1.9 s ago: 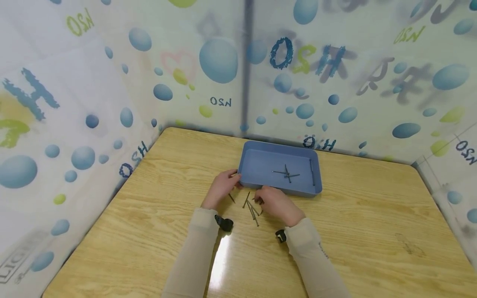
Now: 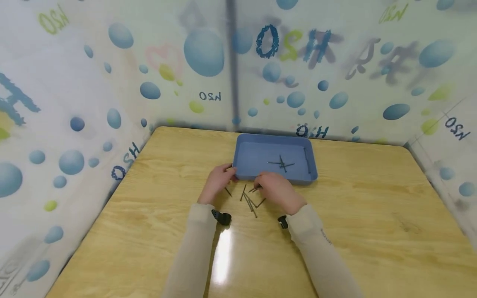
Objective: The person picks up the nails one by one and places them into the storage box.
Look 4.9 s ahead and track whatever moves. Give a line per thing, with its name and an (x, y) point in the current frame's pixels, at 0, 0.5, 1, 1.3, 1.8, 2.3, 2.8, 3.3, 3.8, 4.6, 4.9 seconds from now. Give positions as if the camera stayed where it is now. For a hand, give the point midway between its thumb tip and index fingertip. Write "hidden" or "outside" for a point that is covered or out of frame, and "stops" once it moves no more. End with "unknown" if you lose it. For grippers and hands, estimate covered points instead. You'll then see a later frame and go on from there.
dark metal nail: (255, 184) (276, 164) (278, 158) (285, 161) (286, 157) (286, 162) (289, 162) (290, 162) (293, 162) hidden hidden
right hand: (253, 189) (270, 168) (279, 161) (281, 157) (282, 160) (280, 167) (282, 170) (284, 173) (285, 167) (289, 159) (285, 157)

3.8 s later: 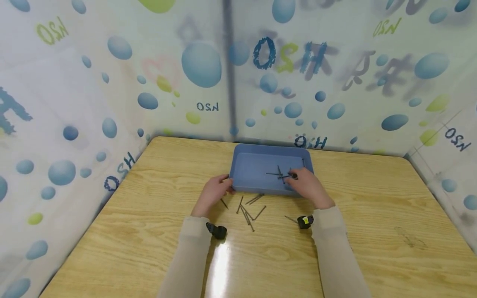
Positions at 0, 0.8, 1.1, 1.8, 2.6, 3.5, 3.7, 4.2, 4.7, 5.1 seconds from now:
dark metal nail: (291, 171) hidden hidden (302, 173) stops
long dark metal nail: (291, 219) (291, 219) (291, 219) (291, 219) (291, 219) (296, 221) (295, 221) (290, 219) (288, 213) (286, 209)
right hand: (283, 177) (287, 168) (282, 167) (291, 186) (282, 210) (281, 212) (281, 210) (279, 208) (279, 208) (277, 203)

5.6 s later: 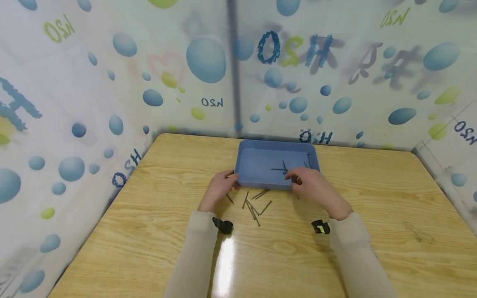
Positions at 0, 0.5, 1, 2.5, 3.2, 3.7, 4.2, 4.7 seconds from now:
long dark metal nail: (296, 192) (290, 167) (286, 163) (283, 170) (280, 177) stops
right hand: (284, 182) (284, 161) (282, 154) (281, 164) (277, 163) (273, 165) (257, 168) (242, 188)

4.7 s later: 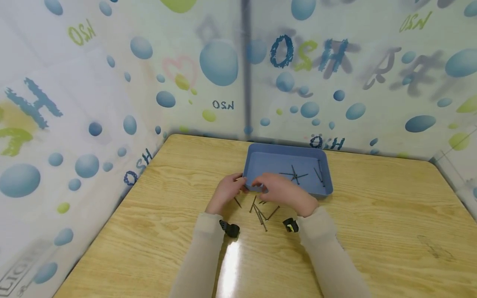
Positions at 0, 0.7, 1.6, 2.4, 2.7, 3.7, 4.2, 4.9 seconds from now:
dark metal nail: (253, 204) (253, 204) (252, 206) (253, 205) (255, 202) (287, 165) (293, 167) (302, 170)
right hand: (251, 192) (245, 208) (249, 206) (250, 207) (251, 204) (280, 168) (293, 165) (294, 170)

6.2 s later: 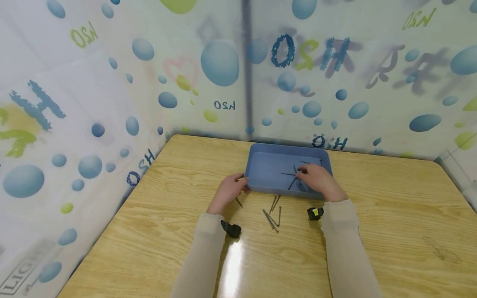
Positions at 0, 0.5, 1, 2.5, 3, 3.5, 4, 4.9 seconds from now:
right hand: (293, 172) (287, 170) (269, 173) (245, 210) (244, 210) (240, 207) (240, 203) (242, 208)

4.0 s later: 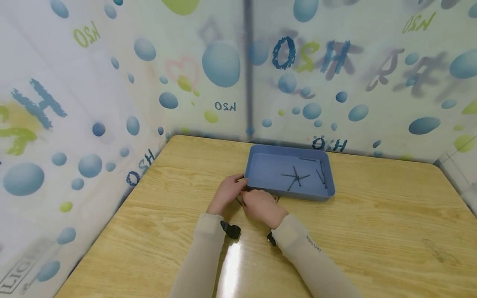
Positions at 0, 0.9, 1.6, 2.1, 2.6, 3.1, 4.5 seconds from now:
dark metal nail: (240, 202) (241, 201) (265, 187) (289, 175) (305, 174) (304, 176) (296, 173)
right hand: (240, 203) (242, 209) (260, 192) (285, 177) (303, 176) (304, 179) (291, 169)

